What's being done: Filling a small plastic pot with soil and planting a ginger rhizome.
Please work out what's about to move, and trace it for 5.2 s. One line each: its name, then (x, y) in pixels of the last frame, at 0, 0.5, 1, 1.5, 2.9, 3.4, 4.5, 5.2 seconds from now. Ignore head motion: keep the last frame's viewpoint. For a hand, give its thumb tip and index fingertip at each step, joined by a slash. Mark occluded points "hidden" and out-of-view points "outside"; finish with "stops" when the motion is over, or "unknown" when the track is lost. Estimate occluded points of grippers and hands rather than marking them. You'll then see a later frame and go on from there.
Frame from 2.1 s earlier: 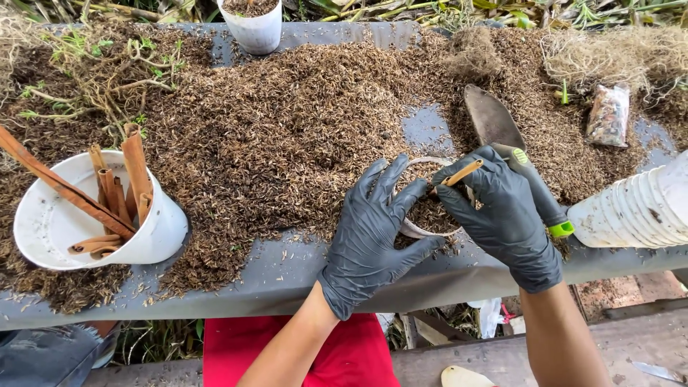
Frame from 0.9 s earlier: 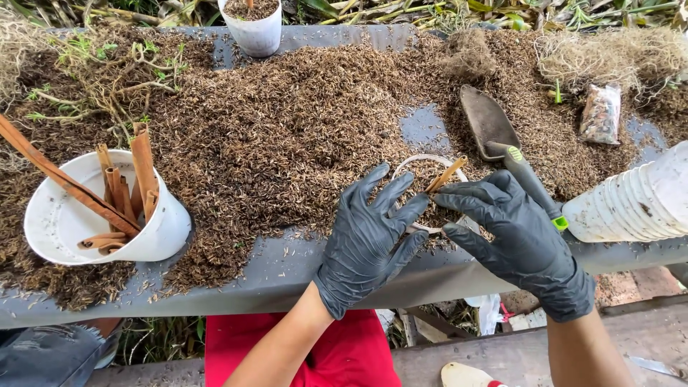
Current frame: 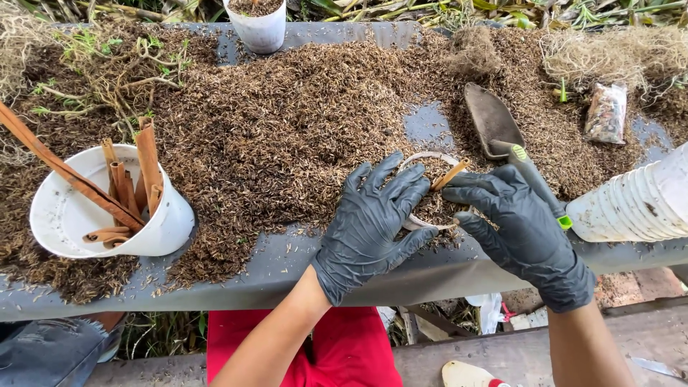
left hand: (432, 229)/(425, 178) (437, 237)/(430, 163) (432, 232)/(428, 175) (423, 234)/(433, 206) (428, 239)/(442, 205) (427, 242)/(441, 199) (432, 250)/(435, 186) (441, 238)/(437, 166)
right hand: (456, 216)/(445, 188) (468, 202)/(451, 194) (461, 218)/(452, 192) (454, 230)/(445, 199) (462, 226)/(457, 190) (459, 228)/(454, 189) (464, 223)/(471, 178) (458, 226)/(453, 184)

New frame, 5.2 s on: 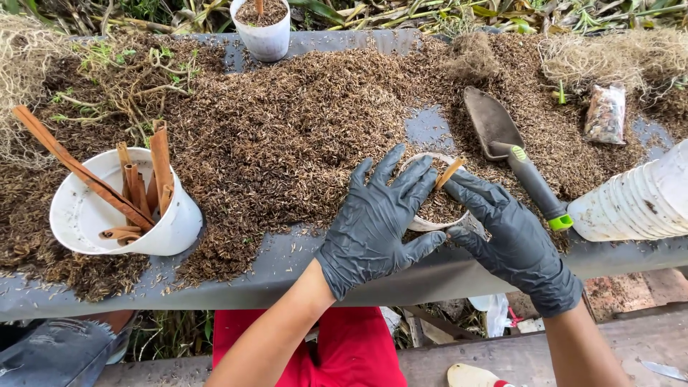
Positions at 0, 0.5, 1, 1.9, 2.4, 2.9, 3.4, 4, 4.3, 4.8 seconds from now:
left hand: (440, 235)/(436, 166) (446, 231)/(444, 163) (435, 231)/(432, 166) (415, 224)/(416, 208) (421, 222)/(412, 230) (433, 234)/(431, 225) (423, 232)/(428, 197) (428, 234)/(437, 187) (430, 232)/(439, 192) (434, 235)/(444, 193)
right hand: (457, 224)/(451, 183) (466, 231)/(447, 176) (459, 226)/(454, 181) (452, 231)/(449, 202) (447, 226)/(441, 212) (452, 226)/(448, 208) (452, 225)/(453, 197) (441, 227)/(443, 195) (458, 215)/(457, 181) (442, 174)/(440, 177)

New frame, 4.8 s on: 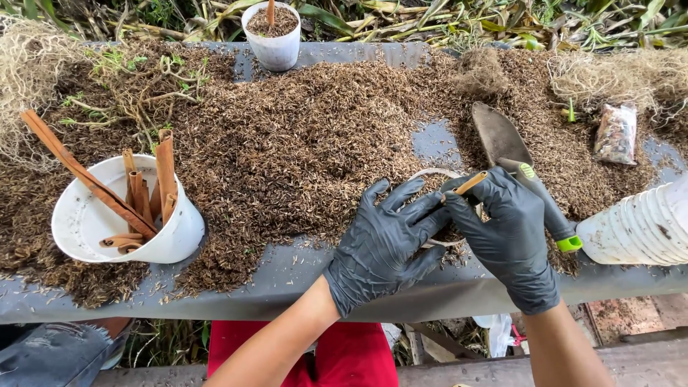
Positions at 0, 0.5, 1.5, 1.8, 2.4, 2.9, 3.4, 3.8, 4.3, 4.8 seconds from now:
left hand: (441, 252)/(452, 209) (436, 253)/(452, 212) (441, 259)/(449, 212) (443, 258)/(459, 213) (452, 263)/(471, 225) (432, 260)/(448, 225) (405, 270)/(431, 223) (421, 263)/(436, 224) stops
right hand: (450, 190)/(448, 193) (449, 186)/(452, 183) (467, 240)/(460, 189) (466, 239)/(459, 193) (475, 247)/(461, 201) (476, 249)/(463, 214) (472, 253)/(462, 221) (462, 256)/(455, 223) (455, 247)/(457, 228) (464, 243)/(463, 227)

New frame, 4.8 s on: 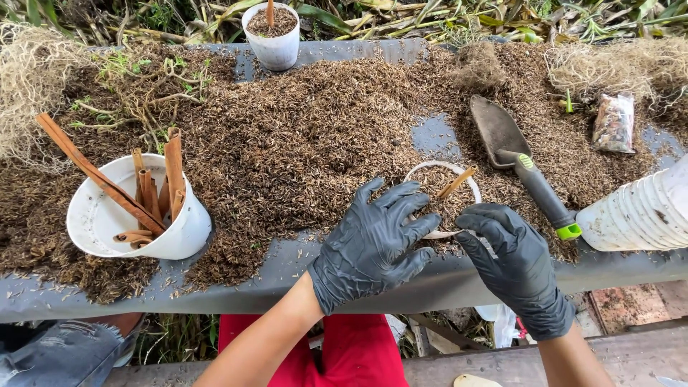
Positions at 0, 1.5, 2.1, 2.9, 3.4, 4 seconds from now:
small white plastic pot of soil: (441, 200) (444, 200) (468, 134) (332, 32) (326, 29) (324, 33)
thin brown cinnamon-like stick: (457, 183) (464, 178) (517, 100) outside outside outside
left hand: (424, 257)/(435, 216) (408, 262)/(393, 212) (395, 264)/(381, 218) (396, 261)/(383, 225) (402, 250)/(379, 218) (407, 247)/(386, 222)
right hand: (464, 233)/(462, 218) (429, 230)/(465, 161) (456, 169)/(496, 98) (322, 46)/(344, 1) (317, 43)/(336, 14) (316, 47)/(329, 28)

